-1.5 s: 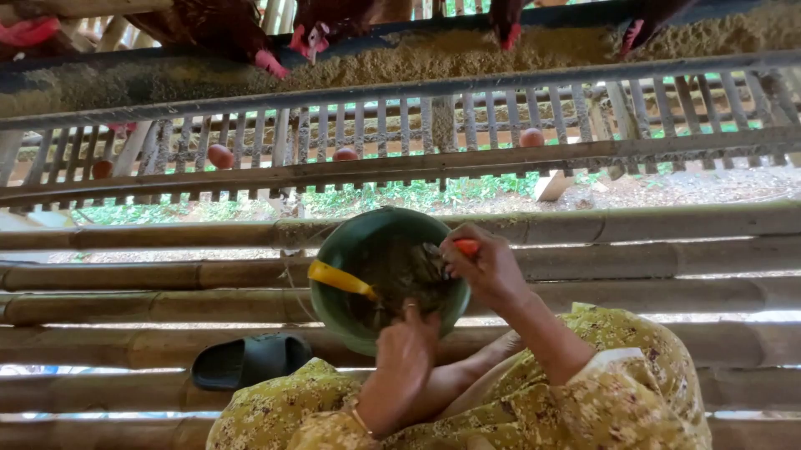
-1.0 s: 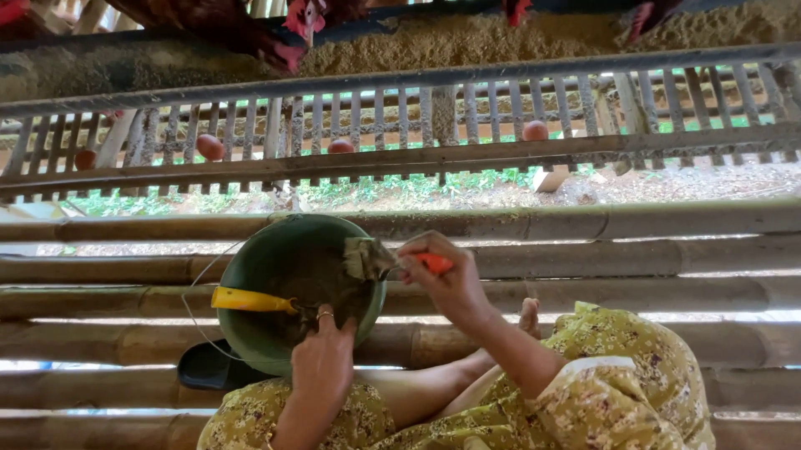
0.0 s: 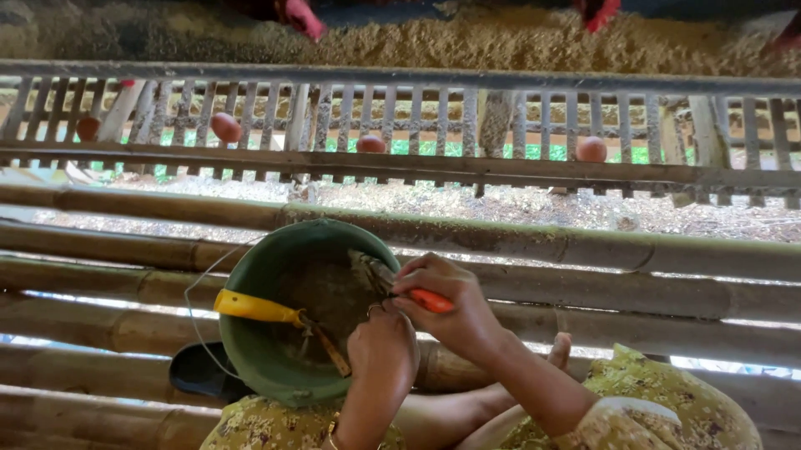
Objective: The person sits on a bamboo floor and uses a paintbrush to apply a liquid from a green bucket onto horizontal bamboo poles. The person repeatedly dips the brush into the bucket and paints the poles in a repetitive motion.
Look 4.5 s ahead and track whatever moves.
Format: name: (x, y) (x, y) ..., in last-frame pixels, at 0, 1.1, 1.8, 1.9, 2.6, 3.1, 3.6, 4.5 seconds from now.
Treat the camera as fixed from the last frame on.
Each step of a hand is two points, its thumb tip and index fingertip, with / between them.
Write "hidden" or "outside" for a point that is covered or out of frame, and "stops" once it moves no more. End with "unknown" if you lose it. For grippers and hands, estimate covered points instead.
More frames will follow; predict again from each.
green plastic bucket: (310, 312) (284, 314) (290, 316) (290, 314) (299, 307) stops
orange-handled paintbrush: (398, 284) (383, 219) (448, 232) (434, 237) (550, 231) (529, 245) (489, 261) (514, 225)
left hand: (397, 318)/(391, 315) (378, 322)/(356, 322) (387, 290)/(372, 298) (394, 287)/(357, 267) (405, 304)/(372, 270) (399, 300)/(371, 268) stops
right hand: (394, 304)/(393, 290) (392, 212)/(390, 213) (451, 232)/(452, 232) (441, 236)/(441, 239) (556, 218)/(558, 230) (538, 243)/(529, 248) (478, 267)/(491, 238) (497, 231)/(506, 223)

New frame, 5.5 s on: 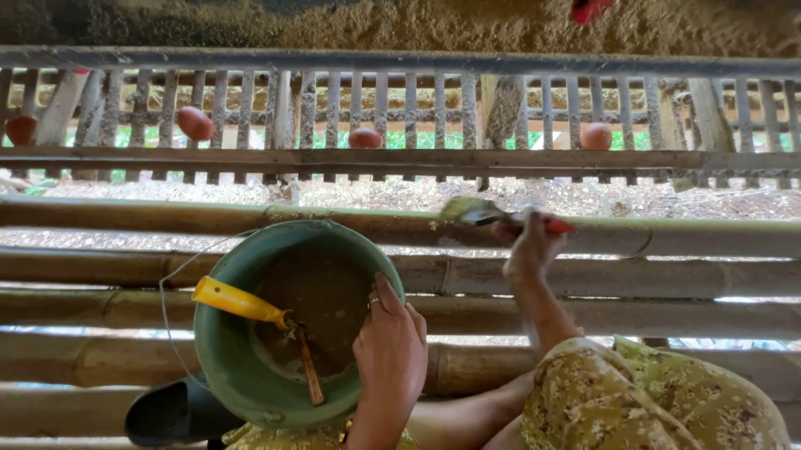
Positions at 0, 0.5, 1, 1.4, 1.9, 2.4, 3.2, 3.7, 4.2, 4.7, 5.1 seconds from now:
orange-handled paintbrush: (501, 219) (498, 220) (478, 223) (439, 229) (454, 242) (443, 258) (501, 255) (483, 260) (463, 280) (490, 298) (551, 288)
left hand: (408, 306)/(378, 274) (407, 307)/(376, 274) (408, 307)/(377, 274) (407, 307)/(375, 274) (408, 307)/(377, 275) (407, 315)/(381, 282) (409, 318)/(382, 289) stops
right hand: (527, 209)/(525, 214) (513, 211)/(511, 215) (486, 209)/(486, 212) (440, 229)/(440, 224) (463, 242)/(463, 248) (445, 275)/(443, 268) (505, 266)/(505, 258) (476, 259)/(479, 262) (466, 293)/(467, 282) (486, 307)/(490, 301) (550, 298)/(550, 294)

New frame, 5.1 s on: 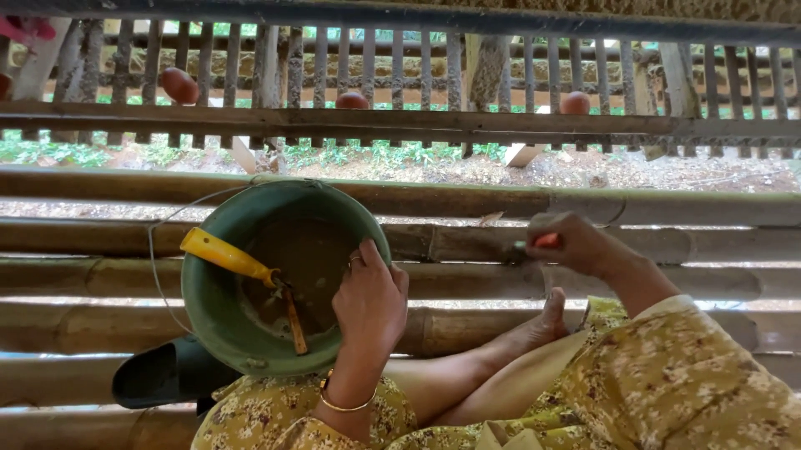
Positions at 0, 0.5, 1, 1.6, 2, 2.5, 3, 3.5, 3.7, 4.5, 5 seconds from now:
green plastic bucket: (287, 276) (286, 277) (285, 278) (299, 277) (313, 273) stops
orange-handled paintbrush: (529, 246) (548, 244) (589, 210) (523, 213) (364, 230) (505, 181) (494, 220) (489, 222) (445, 246) (482, 231) (524, 229)
left hand: (394, 270)/(370, 247) (394, 271)/(369, 246) (392, 272)/(367, 246) (400, 286)/(382, 260) (410, 297)/(389, 292) (415, 283)/(391, 294) (415, 286)/(391, 299) (413, 285)/(388, 295) stops
right hand: (528, 256)/(529, 252) (549, 251)/(549, 245) (584, 202)/(590, 202) (516, 216)/(525, 223) (364, 224)/(373, 236) (513, 160)/(519, 167) (497, 206)/(499, 215) (489, 220)/(491, 217) (446, 251)/(449, 250) (481, 227)/(484, 227) (526, 228)/(524, 221)

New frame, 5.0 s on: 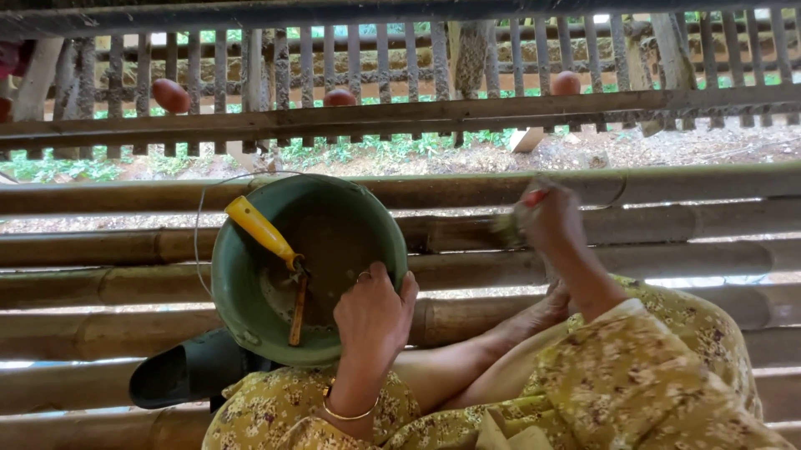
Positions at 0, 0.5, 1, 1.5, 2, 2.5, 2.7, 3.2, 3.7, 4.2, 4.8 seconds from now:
green plastic bucket: (309, 270) (309, 273) (306, 267) (320, 268) (325, 263) (326, 259) (326, 260) (324, 260) (324, 261) (324, 266) (324, 268)
orange-handled paintbrush: (519, 215) (548, 200) (576, 193) (547, 195) (554, 194) (575, 191) (595, 178) (560, 190) (524, 220) (569, 193) (515, 222)
left hand: (411, 278)/(385, 285) (409, 278)/(386, 271) (407, 266)/(389, 279) (418, 277)/(397, 289) (421, 276)/(401, 290) stops
right hand: (521, 214)/(519, 206) (546, 187)/(552, 193) (575, 181)/(579, 187) (549, 181)/(554, 186) (559, 179)/(563, 184) (561, 193)/(565, 199) (596, 183)/(601, 180) (548, 206)/(550, 207) (496, 243)/(499, 216) (554, 195)/(569, 190) (504, 227)/(507, 227)

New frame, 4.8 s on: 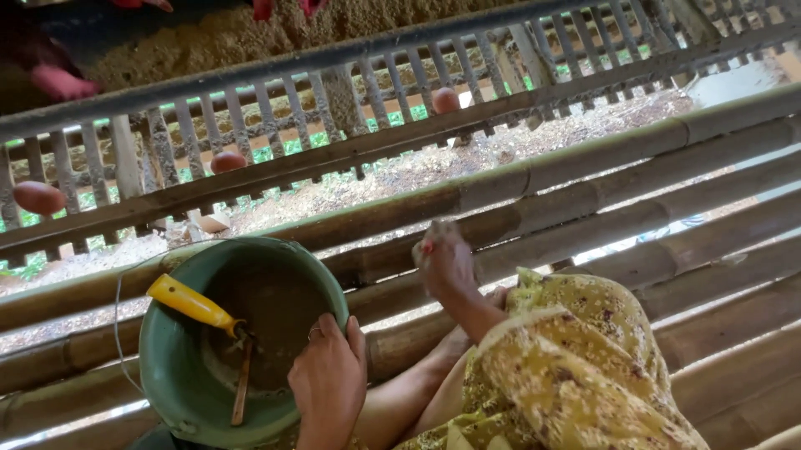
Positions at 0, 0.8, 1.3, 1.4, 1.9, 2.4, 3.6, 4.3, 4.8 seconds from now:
green plastic bucket: (244, 341) (236, 343) (205, 352) (202, 353) (178, 361) (177, 354) (89, 377) (45, 365) (50, 374)
orange-handled paintbrush: (433, 240) (457, 202) (425, 224) (383, 257) (358, 258) (311, 291) (160, 310) (116, 312) (219, 269)
left hand: (354, 321)/(336, 336) (345, 328)/(329, 340) (312, 340)/(300, 349) (308, 341)/(294, 346) (283, 348)/(278, 361) (265, 325)/(256, 341) outside (144, 354)/(154, 355) (166, 366)/(138, 370)
right hand: (425, 246)/(427, 247) (446, 212)/(450, 196) (415, 233)/(418, 228) (381, 257)/(385, 260) (357, 256)/(366, 260) (314, 292)/(315, 293) (134, 320)/(150, 319) (96, 319)/(105, 314) (228, 265)/(222, 263)

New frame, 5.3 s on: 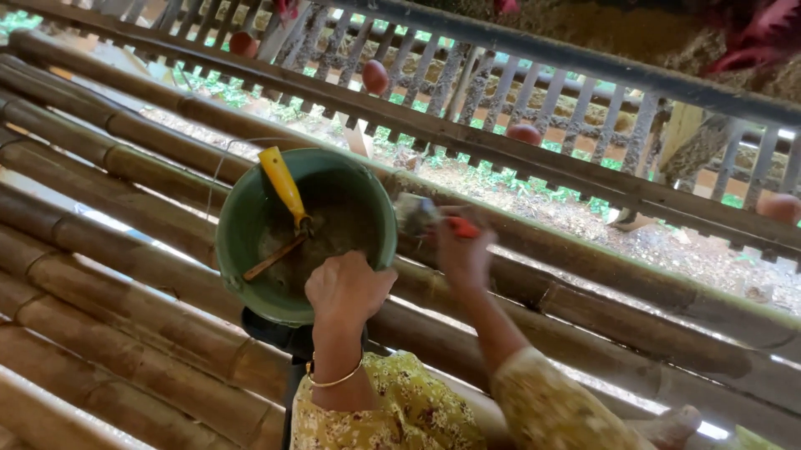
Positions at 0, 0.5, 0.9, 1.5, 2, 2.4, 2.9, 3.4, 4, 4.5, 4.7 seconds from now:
orange-handled paintbrush: (437, 220) (446, 252) (515, 265) (500, 222) (556, 246) (544, 303) (571, 312) (589, 319) (580, 285) (571, 275) (533, 246)
left hand: (396, 269)/(366, 276) (402, 254)/(370, 244) (401, 235)/(389, 252) (398, 233)/(376, 228) (399, 233)/(372, 228) (400, 233)/(376, 227) (400, 234)/(381, 231) (401, 233)/(377, 229) stops
right hand: (431, 213)/(433, 223) (446, 252)/(444, 246) (507, 257)/(508, 255) (515, 211)/(524, 215) (568, 235)/(577, 242) (543, 315)/(542, 309) (564, 319)/(568, 316) (582, 316)/(586, 317) (580, 280)/(582, 288) (581, 257)/(596, 263) (553, 236)/(568, 245)

